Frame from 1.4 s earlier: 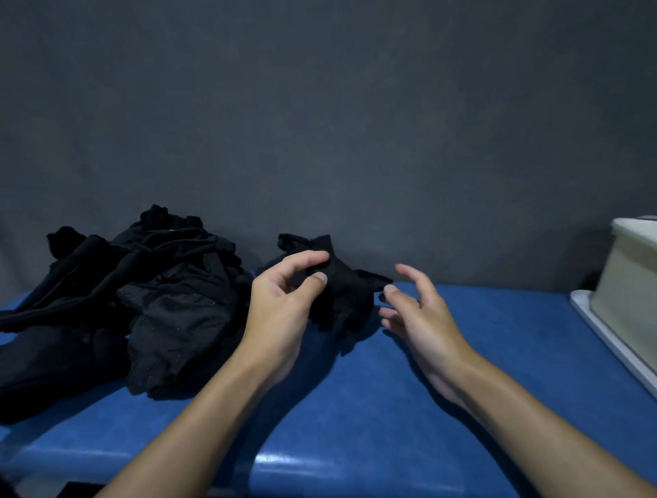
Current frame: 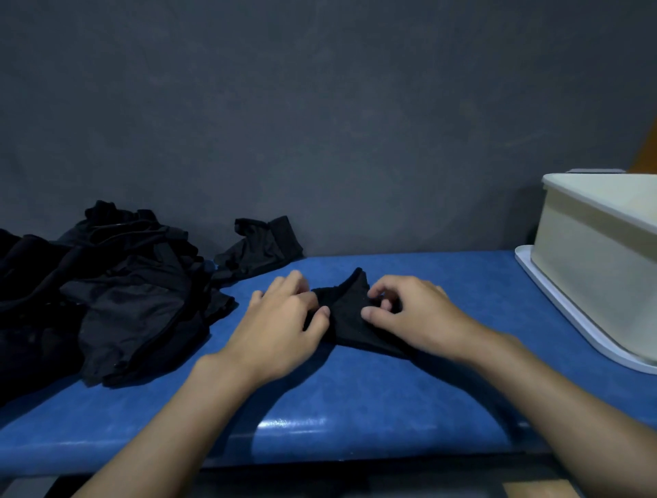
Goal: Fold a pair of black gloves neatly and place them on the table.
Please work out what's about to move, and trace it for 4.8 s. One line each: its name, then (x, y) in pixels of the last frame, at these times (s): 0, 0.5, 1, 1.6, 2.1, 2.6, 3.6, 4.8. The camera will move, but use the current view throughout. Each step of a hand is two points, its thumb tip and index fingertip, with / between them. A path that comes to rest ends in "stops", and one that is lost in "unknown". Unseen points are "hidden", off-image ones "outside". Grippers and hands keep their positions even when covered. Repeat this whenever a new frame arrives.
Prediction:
black fingerless glove: (351, 316) (337, 322) (334, 318) (326, 308) (319, 306) (358, 305) (376, 335) (376, 335)
black fingerless glove with 5.11 logo: (262, 249) (262, 249) (262, 249) (262, 249) (262, 249) (274, 252) (300, 289) (369, 276)
left hand: (326, 304)/(311, 324) (319, 314)/(319, 320) (315, 338)/(305, 303) (318, 325)/(312, 302) (281, 273)/(287, 272) (282, 276)/(284, 265) (289, 286)/(310, 265) (322, 270)/(313, 239)
right hand: (359, 302)/(366, 296) (344, 317)/(348, 298) (324, 329)/(331, 310) (336, 322)/(340, 293) (334, 309)/(331, 293) (374, 311)/(372, 294) (312, 294)/(296, 272) (383, 266)/(375, 229)

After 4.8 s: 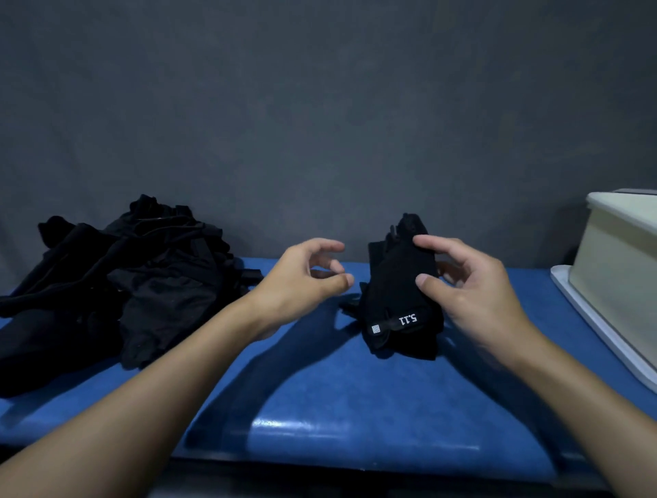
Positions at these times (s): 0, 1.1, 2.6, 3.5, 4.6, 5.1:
black fingerless glove with 5.11 logo: (400, 285) (393, 294) (399, 309) (400, 310) (405, 314) (408, 314)
left hand: (353, 276)/(344, 245) (374, 299)/(374, 268) (382, 313)/(378, 283) (385, 320)/(384, 291) (380, 346)/(391, 303) (380, 345)/(391, 314)
right hand: (416, 276)/(411, 239) (403, 280)/(405, 275) (412, 302)/(412, 295) (403, 335)/(401, 301) (420, 341)/(408, 321) (421, 374)/(399, 328)

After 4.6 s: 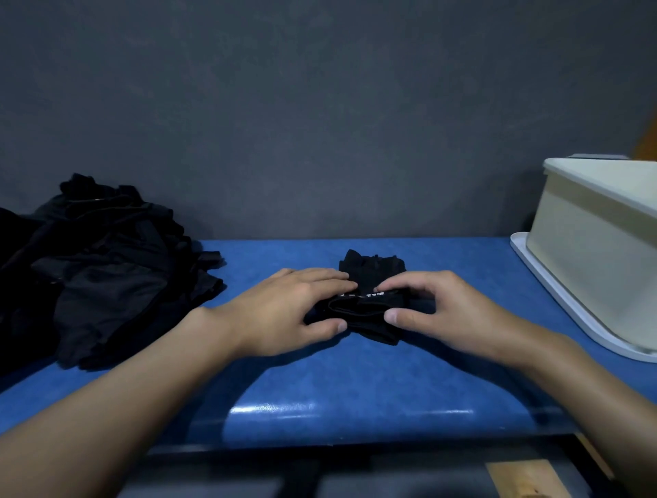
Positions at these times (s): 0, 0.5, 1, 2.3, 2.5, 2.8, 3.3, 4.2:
black fingerless glove with 5.11 logo: (370, 287) (372, 287) (373, 287) (372, 296) (371, 294) (367, 295) (370, 293) (383, 286)
left hand: (346, 321)/(357, 278) (345, 320)/(357, 288) (345, 331)/(364, 285) (359, 289)/(356, 264) (357, 283)/(353, 258) (353, 282)/(350, 257) (357, 303)/(355, 284) (372, 299)/(371, 280)
right hand: (385, 314)/(373, 294) (387, 346)/(364, 302) (387, 325)/(363, 301) (392, 288)/(390, 268) (389, 283)/(389, 263) (386, 296)/(375, 271) (379, 305)/(373, 276) (395, 295)/(389, 264)

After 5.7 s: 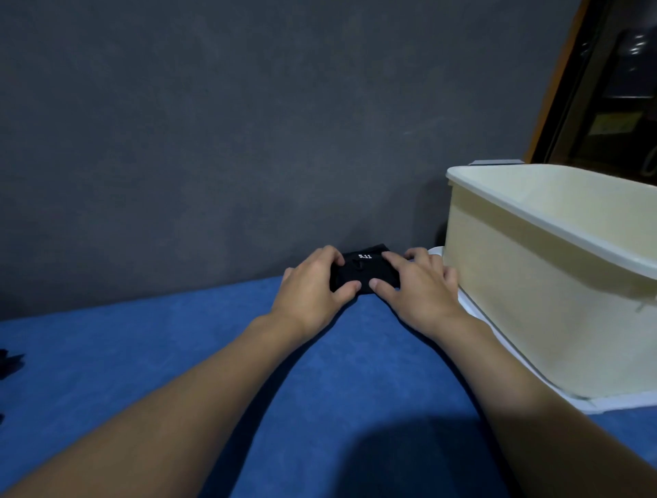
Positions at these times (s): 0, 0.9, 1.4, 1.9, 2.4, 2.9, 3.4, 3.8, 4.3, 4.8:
black fingerless glove: hidden hidden hidden hidden hidden outside hidden outside outside (140, 485)
left hand: (359, 281)/(344, 265) (362, 278)/(346, 254) (355, 275)/(343, 249) (181, 323)/(169, 301) outside outside outside outside (66, 359)/(91, 325) (115, 334)/(129, 341)
right hand: (370, 272)/(381, 248) (369, 276)/(380, 239) (369, 273)/(384, 237) (234, 325)/(239, 276) outside outside outside outside (152, 395)/(90, 414) (218, 397)/(221, 330)

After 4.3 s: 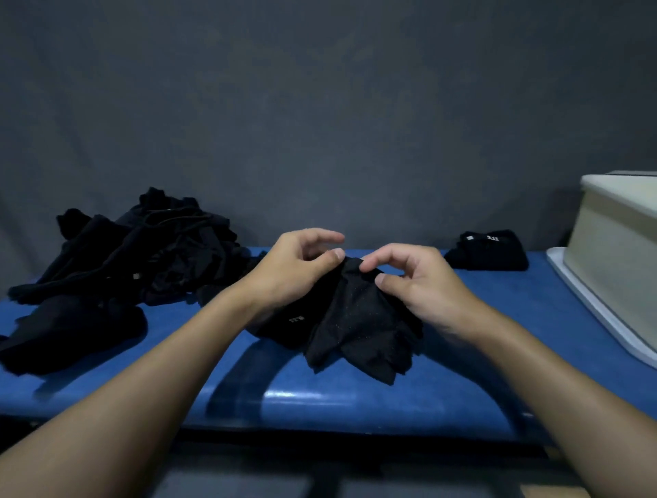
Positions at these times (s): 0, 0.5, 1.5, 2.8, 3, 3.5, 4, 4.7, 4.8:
black fingerless glove: (364, 320) (386, 304) (397, 302) (376, 292) (376, 293) (371, 290) (365, 287) (351, 284) (342, 283)
left hand: (341, 251)/(346, 240) (356, 247)/(360, 252) (372, 288)/(367, 270) (367, 304)/(357, 295) (368, 309)/(365, 277) (368, 300)/(361, 279) (360, 302)/(355, 282) (310, 270)/(313, 258) (287, 273)/(294, 259)
right hand: (377, 277)/(362, 272) (400, 294)/(403, 258) (416, 281)/(435, 253) (378, 303)/(381, 294) (375, 303)/(378, 283) (373, 304)/(374, 276) (370, 304)/(370, 282) (343, 307)/(336, 282) (327, 311)/(321, 286)

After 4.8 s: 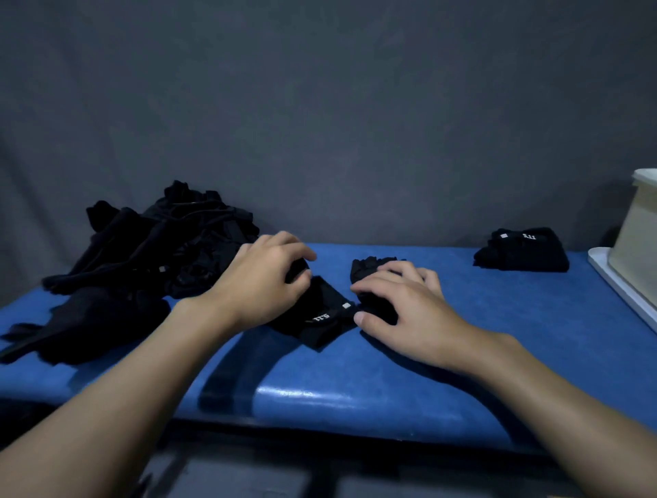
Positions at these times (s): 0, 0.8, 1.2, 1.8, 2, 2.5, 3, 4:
black fingerless glove: (374, 282) (387, 285) stops
black fingerless glove with 5.11 logo: (313, 310) (287, 302) (296, 308) (292, 309) (296, 306) (318, 300) (376, 263) (389, 278)
left hand: (312, 269)/(318, 255) (263, 300)/(269, 286) (254, 282)/(266, 275) (272, 300)/(277, 277) (272, 297)/(278, 272) (285, 263)/(295, 257) (347, 243)/(348, 211) (366, 262)/(365, 264)
right hand: (354, 311)/(347, 283) (310, 304)/(305, 285) (321, 283)/(329, 276) (315, 307)/(311, 270) (323, 305)/(313, 272) (346, 291)/(324, 276) (403, 258)/(411, 242) (410, 258)/(415, 258)

